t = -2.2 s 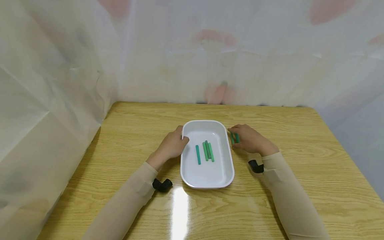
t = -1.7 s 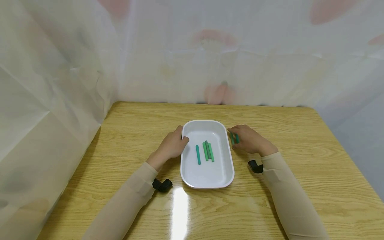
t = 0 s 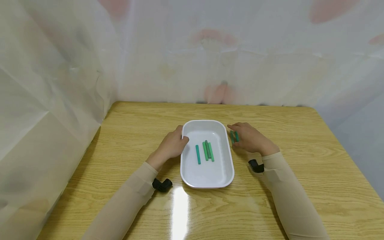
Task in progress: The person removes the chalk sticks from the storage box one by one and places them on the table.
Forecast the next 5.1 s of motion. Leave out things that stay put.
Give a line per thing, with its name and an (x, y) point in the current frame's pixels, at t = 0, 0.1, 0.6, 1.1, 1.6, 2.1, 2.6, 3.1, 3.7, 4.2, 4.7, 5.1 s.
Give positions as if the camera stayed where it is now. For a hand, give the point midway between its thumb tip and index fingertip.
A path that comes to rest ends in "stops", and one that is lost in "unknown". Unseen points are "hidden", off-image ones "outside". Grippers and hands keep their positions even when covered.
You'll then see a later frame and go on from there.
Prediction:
right hand: (230, 135) (230, 134) (230, 132) (230, 131) (227, 131) (224, 133) (220, 136) (216, 140) (212, 145) (210, 149) (208, 150) (208, 151)

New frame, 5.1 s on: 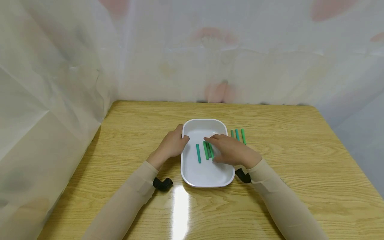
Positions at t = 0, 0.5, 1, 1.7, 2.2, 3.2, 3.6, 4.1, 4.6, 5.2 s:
light green chalk stick: (212, 151) (212, 151) (212, 151) (212, 151) (214, 149) (217, 143) (220, 140) (223, 137) (227, 133) (233, 130)
right hand: (208, 150) (208, 151) (208, 152) (209, 151) (211, 148) (214, 143) (217, 140) (221, 136) (226, 133) (231, 129)

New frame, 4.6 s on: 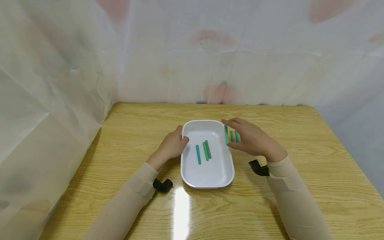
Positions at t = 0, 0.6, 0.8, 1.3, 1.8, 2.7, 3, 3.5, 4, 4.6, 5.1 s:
light green chalk stick: (226, 134) (232, 131) (234, 130) (238, 129) (242, 130) (246, 131) (247, 132) (248, 133) (249, 135) stops
right hand: (225, 134) (230, 130) (232, 129) (236, 129) (241, 128) (245, 130) (246, 130) (247, 132) stops

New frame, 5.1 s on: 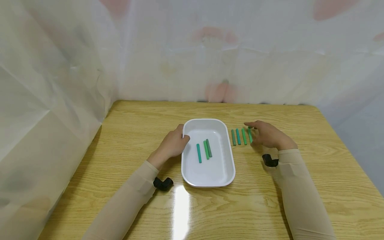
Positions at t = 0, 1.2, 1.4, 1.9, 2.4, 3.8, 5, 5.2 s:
right hand: (248, 133) (244, 128) (243, 128) (240, 127) (234, 128) (224, 133) (215, 138) (214, 139)

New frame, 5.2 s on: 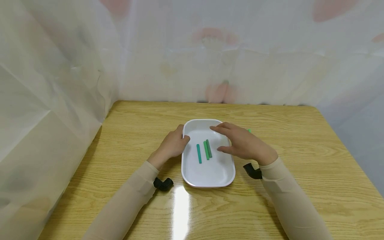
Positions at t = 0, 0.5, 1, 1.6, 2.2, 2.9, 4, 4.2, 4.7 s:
right hand: (214, 140) (210, 143) (208, 145) (206, 148) (205, 149) (206, 150) (206, 149) stops

